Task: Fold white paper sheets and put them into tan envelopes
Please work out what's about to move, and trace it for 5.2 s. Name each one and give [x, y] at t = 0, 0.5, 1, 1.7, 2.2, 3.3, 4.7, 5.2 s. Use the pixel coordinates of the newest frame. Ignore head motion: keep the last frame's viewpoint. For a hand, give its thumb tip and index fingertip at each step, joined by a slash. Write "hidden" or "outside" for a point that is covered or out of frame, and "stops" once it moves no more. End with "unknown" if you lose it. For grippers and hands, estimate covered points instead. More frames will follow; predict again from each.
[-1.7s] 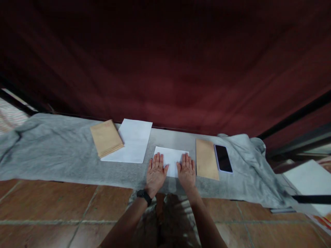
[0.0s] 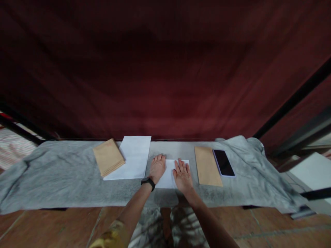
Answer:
left hand: [163, 162]/[165, 159] [171, 172]/[171, 164] [168, 173]/[168, 164] [165, 172]/[159, 163] unknown
right hand: [175, 171]/[176, 162] [176, 170]/[175, 163] [172, 171]/[173, 163] [180, 173]/[186, 163] [151, 186]/[147, 180] [180, 175]/[180, 165] [180, 174]/[184, 164] [180, 175]/[184, 164]

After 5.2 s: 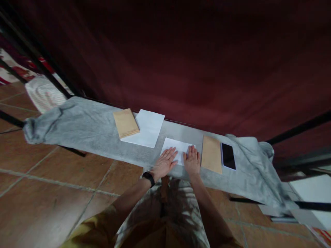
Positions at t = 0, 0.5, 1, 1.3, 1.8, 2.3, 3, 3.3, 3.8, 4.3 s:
left hand: [175, 162]/[177, 152] [177, 168]/[178, 157] [171, 166]/[168, 153] [179, 161]/[176, 150] [178, 147]/[178, 139] [174, 142]/[175, 139] [168, 145]/[166, 145] [167, 144]/[166, 145] [172, 156]/[172, 151] [166, 149]/[167, 140]
right hand: [185, 154]/[190, 147] [179, 162]/[179, 153] [181, 164]/[186, 155] [182, 165]/[187, 156] [182, 164]/[188, 155] [184, 164]/[188, 155] [186, 171]/[187, 159] [184, 170]/[182, 157] [188, 158]/[184, 155] [197, 168]/[198, 161]

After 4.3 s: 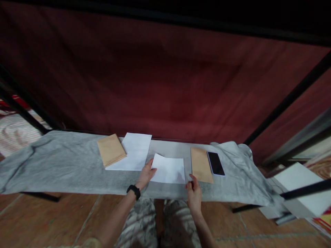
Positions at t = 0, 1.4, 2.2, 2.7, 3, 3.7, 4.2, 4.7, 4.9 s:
left hand: [156, 170]/[156, 160] [165, 172]/[169, 163] [167, 171]/[166, 162] [172, 169]/[172, 161] [172, 174]/[173, 164] [172, 188]/[174, 175] [172, 192]/[174, 179] [170, 192]/[170, 178] [169, 187]/[166, 174]
right hand: [189, 182]/[189, 175] [170, 168]/[169, 162] [175, 168]/[177, 160] [175, 169]/[177, 161] [176, 170]/[177, 161] [175, 169]/[178, 161] [174, 169]/[176, 162] [170, 173]/[169, 165] [173, 173]/[172, 164]

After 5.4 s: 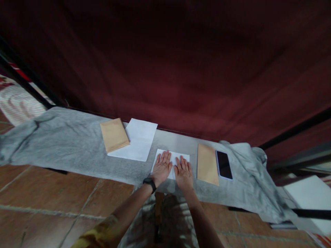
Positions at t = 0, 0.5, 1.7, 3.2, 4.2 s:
left hand: [170, 164]/[171, 154] [168, 164]/[170, 154] [174, 165]/[175, 155] [164, 169]/[159, 157] [166, 185]/[164, 170]
right hand: [176, 168]/[177, 159] [172, 162]/[172, 155] [182, 168]/[188, 159] [182, 172]/[189, 163] [180, 183]/[185, 173]

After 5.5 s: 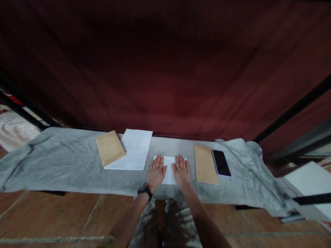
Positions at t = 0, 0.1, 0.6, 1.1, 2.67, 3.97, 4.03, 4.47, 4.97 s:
left hand: [165, 168]/[163, 158] [165, 169]/[161, 159] [164, 171]/[158, 161] [160, 171]/[158, 163] [158, 178]/[159, 176] [167, 176]/[170, 167] [167, 175]/[170, 166] [170, 168]/[168, 160] [168, 168]/[163, 159]
right hand: [174, 166]/[176, 158] [176, 165]/[179, 157] [179, 163]/[181, 157] [180, 160]/[179, 157] [186, 176]/[188, 165] [171, 168]/[171, 160] [171, 168]/[171, 160] [173, 168]/[175, 159] [182, 168]/[188, 161]

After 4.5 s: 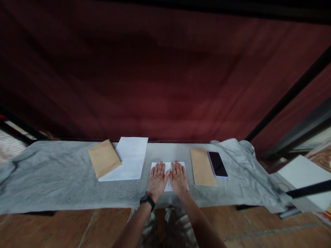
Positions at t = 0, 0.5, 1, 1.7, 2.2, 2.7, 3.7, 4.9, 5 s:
left hand: [167, 174]/[165, 165] [165, 173]/[159, 164] [162, 177]/[157, 167] [161, 170]/[162, 165] [155, 179]/[153, 182] unknown
right hand: [171, 173]/[172, 164] [179, 172]/[185, 164] [175, 183]/[179, 173] [183, 193]/[183, 181] [182, 195]/[182, 181] [181, 187]/[176, 185] [181, 183]/[180, 183] [175, 181]/[175, 171] [176, 181]/[176, 171]

